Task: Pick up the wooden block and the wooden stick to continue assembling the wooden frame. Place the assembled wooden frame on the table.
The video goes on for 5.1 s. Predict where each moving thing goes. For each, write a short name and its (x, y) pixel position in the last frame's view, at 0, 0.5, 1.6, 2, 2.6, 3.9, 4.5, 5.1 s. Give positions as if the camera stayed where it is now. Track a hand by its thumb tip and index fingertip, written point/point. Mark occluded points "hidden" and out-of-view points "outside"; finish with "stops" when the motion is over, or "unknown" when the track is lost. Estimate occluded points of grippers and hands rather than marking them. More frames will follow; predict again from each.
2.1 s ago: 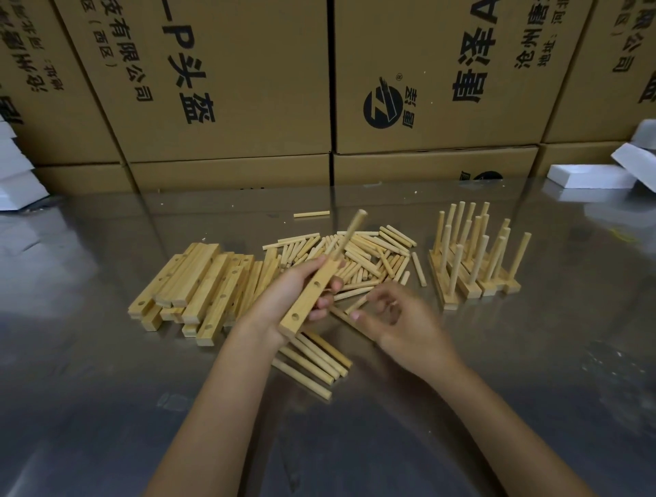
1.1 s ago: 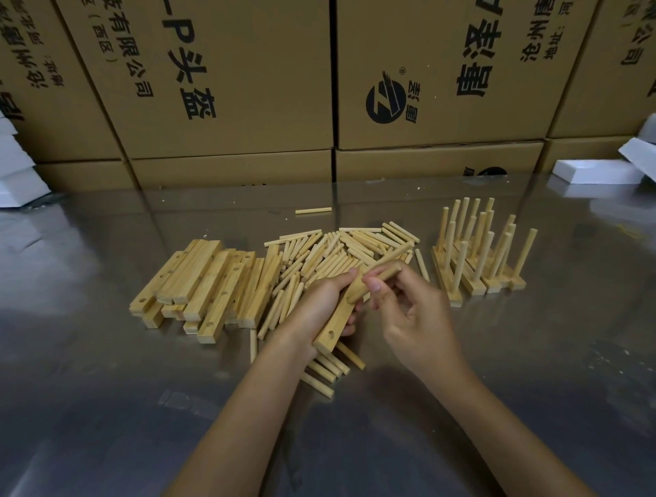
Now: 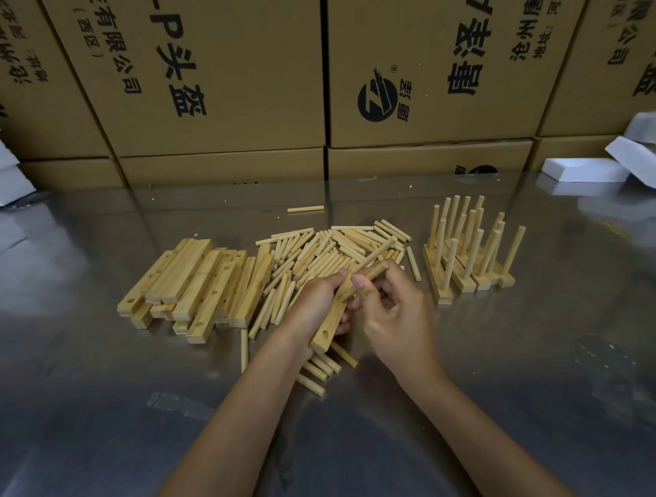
wooden block with holes and one peg: (335, 313) (293, 289) (314, 297) (313, 296) (304, 288) (307, 280) (424, 262) (431, 271)
wooden stick: (365, 279) (305, 248) (339, 265) (342, 266) (329, 254) (331, 244) (444, 238) (437, 244)
darker wooden stick: (343, 355) (329, 341) (339, 298) (339, 298) (344, 295) (356, 279) (451, 263) (448, 263)
left hand: (347, 272)/(364, 293) (298, 252)/(320, 258) (312, 257)/(335, 272) (311, 255)/(331, 272) (286, 245)/(309, 259) (283, 243)/(297, 241) (333, 257)/(332, 248) (321, 260)/(326, 252)
right hand: (357, 277)/(355, 280) (332, 347)/(340, 342) (334, 295)/(331, 298) (333, 299)/(329, 300) (333, 291)/(334, 297) (319, 308)/(326, 314) (421, 279)/(428, 298) (433, 285)/(444, 287)

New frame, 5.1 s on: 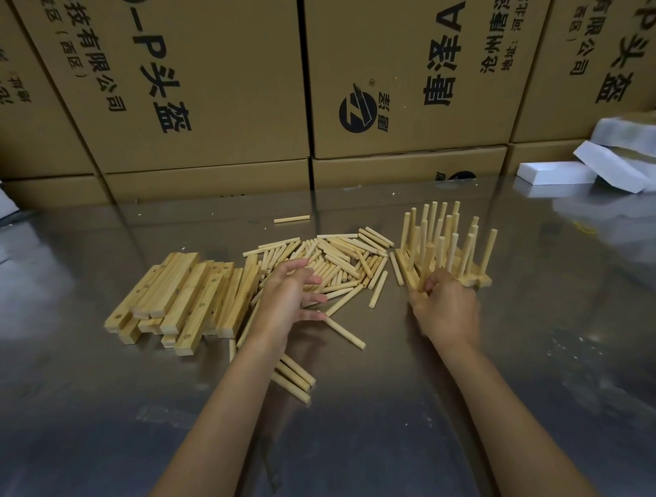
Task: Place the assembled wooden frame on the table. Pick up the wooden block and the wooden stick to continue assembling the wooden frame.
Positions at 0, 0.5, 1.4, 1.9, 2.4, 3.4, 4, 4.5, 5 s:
wooden block with three holes: hidden hidden (319, 297) (289, 307) (302, 322) (309, 337) (272, 304) (279, 302) (297, 306)
wooden stick: (344, 332) (344, 332) (347, 307) (349, 292) (358, 289) (368, 299) (310, 256) (314, 247) (338, 253)
wooden stick: hidden hidden hidden hidden hidden hidden (344, 301) (326, 297) (334, 283)
left hand: (305, 269)/(310, 261) (232, 277)/(221, 261) (335, 255)/(330, 253) (292, 255)/(320, 263) (331, 259)/(348, 262) (338, 272)/(349, 295) (273, 260)/(291, 277) (282, 262)/(298, 268) (300, 262)/(318, 277)
right hand: (415, 288)/(424, 290) (389, 301)/(399, 324) (318, 317)/(313, 319) (349, 299)/(347, 297) (353, 292)/(345, 278) (359, 296)/(350, 292) (366, 303)/(347, 274) (328, 294)/(331, 286) (339, 283)/(351, 270)

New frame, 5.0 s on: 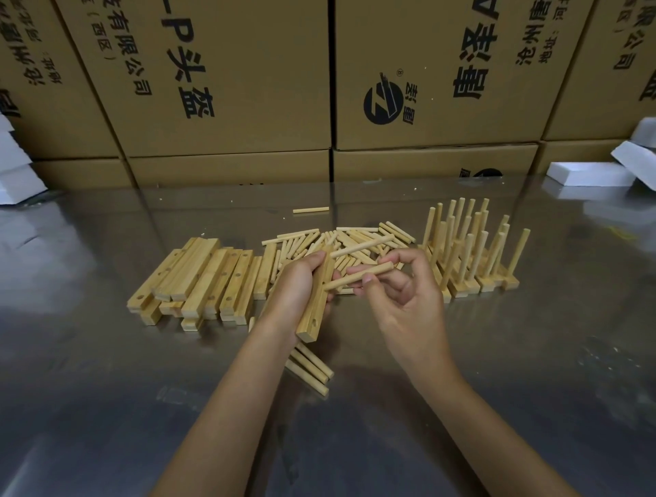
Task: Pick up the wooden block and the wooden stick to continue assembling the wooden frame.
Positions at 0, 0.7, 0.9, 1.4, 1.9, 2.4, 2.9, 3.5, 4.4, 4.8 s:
wooden block with three holes: (317, 297) (318, 298) (322, 301) (310, 299) (299, 290) (303, 288) (306, 294) (295, 281) (314, 286) (313, 278)
wooden stick: (362, 246) (370, 259) (371, 260) (338, 251) (325, 237) (330, 232) (338, 240) (319, 226) (335, 232) (336, 223)
wooden stick: (359, 276) (362, 289) (363, 292) (344, 274) (329, 259) (333, 257) (342, 267) (327, 252) (347, 262) (347, 257)
wooden stick: (420, 265) (420, 265) (420, 265) (418, 257) (394, 263) (346, 300) (343, 308) (348, 308) (364, 302) (366, 298)
left hand: (322, 253)/(340, 269) (327, 251)/(345, 274) (329, 254)/(345, 279) (302, 258)/(318, 266) (293, 252)/(310, 263) (296, 249)/(316, 261) (296, 249)/(314, 256) (281, 242)/(301, 250) (293, 247)/(313, 252) (293, 240)/(303, 232)
right hand: (364, 276)/(378, 263) (367, 289)/(362, 287) (369, 291)/(361, 287) (410, 260)/(413, 269) (405, 276)/(399, 269) (364, 294)/(346, 291) (348, 306)/(339, 306) (353, 308)/(348, 307) (344, 298)/(344, 307) (324, 314)/(330, 326)

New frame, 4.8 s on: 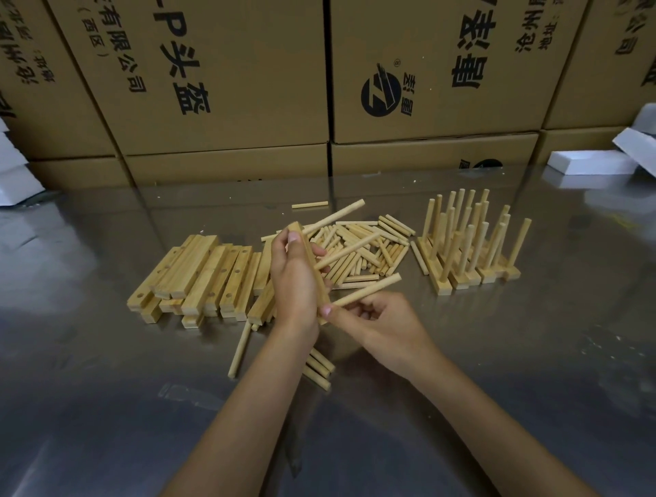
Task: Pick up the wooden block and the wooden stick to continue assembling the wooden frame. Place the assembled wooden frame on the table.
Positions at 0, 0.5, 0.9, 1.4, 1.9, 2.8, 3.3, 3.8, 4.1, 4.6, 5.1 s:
wooden block with three holes: (313, 273) (426, 261) (438, 257) stops
wooden stick: (334, 216) (442, 218) (450, 216) (440, 212) stops
wooden stick: (346, 250) (450, 238) (461, 236) (449, 230) stops
wooden stick: (366, 291) (460, 265) (476, 260) (464, 249) stops
wooden block with three holes: hidden hidden hidden (235, 279) (235, 279) (243, 257) (249, 254) (378, 286) (337, 294) (286, 277) (307, 302)
wooden stick: hidden hidden hidden hidden (314, 352) (314, 352) (314, 352) (314, 352) (314, 352) (336, 332) (371, 277)
left hand: (292, 234)/(301, 227) (318, 244)/(324, 235) (317, 245)/(324, 238) (320, 247)/(325, 239) (283, 242)/(288, 229) (244, 278)/(239, 282) (244, 262)/(235, 261) (384, 282)/(381, 256) (352, 241)/(374, 262) (294, 225)/(314, 236) (333, 254)/(357, 255)
right hand: (324, 308)/(331, 320) (430, 283)/(438, 301) (448, 279)/(452, 296) (447, 271)/(461, 292) (389, 291)/(401, 318) (386, 288)/(399, 318) (315, 324)/(317, 328) (389, 267)/(376, 272) (350, 281)/(333, 290) (339, 330)/(332, 325) (371, 283)/(355, 271)

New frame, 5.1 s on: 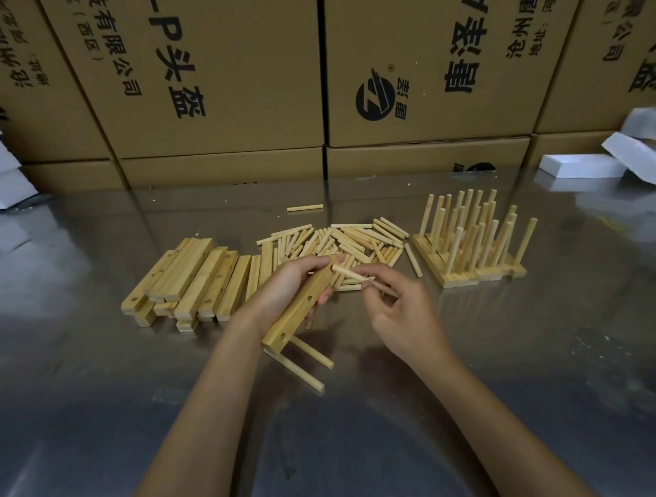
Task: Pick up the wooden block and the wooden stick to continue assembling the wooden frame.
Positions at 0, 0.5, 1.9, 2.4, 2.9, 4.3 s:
wooden block with three holes: (301, 304) (319, 316) (306, 301) (313, 303) (318, 304) (277, 284)
wooden stick: (364, 280) (377, 288) (353, 254) (363, 256) (366, 256) (307, 230)
wooden stick: (312, 353) (312, 353) (338, 287) (353, 290) (366, 289) (308, 259)
left hand: (327, 257)/(351, 258) (349, 264)/(366, 261) (315, 244)/(323, 266) (320, 244)/(334, 249) (323, 246)/(338, 257) (273, 238)/(296, 249)
right hand: (365, 286)/(349, 274) (369, 287)/(360, 281) (350, 292)/(336, 278) (358, 294)/(341, 284) (357, 291)/(349, 284) (328, 317)/(326, 316)

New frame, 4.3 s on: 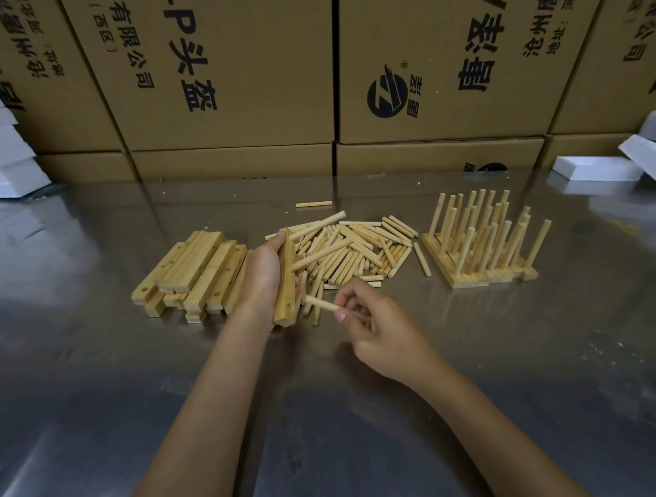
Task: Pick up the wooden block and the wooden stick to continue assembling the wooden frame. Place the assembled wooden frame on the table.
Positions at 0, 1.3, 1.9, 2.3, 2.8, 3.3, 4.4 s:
wooden block with three holes: (286, 279) (303, 284) (303, 281) (318, 279) (434, 256) (439, 257) (450, 258)
wooden stick: (318, 225) (333, 236) (334, 231) (333, 221) (451, 217) (438, 217) (443, 215)
wooden stick: (320, 254) (340, 270) (340, 266) (349, 252) (458, 238) (452, 231) (457, 227)
wooden stick: (336, 308) (340, 316) (349, 309) (371, 288) (470, 259) (465, 251) (470, 247)
left hand: (282, 233)/(305, 245) (291, 233)/(311, 256) (290, 229)/(311, 242) (293, 233)/(314, 242) (332, 243)/(333, 233) (324, 246)/(330, 236) (292, 260)/(276, 277)
right hand: (336, 313)/(334, 313) (341, 311)/(325, 310) (334, 309)/(328, 278) (326, 311)/(335, 315) (439, 277)/(443, 291) (453, 273)/(462, 290) (398, 278)/(413, 307)

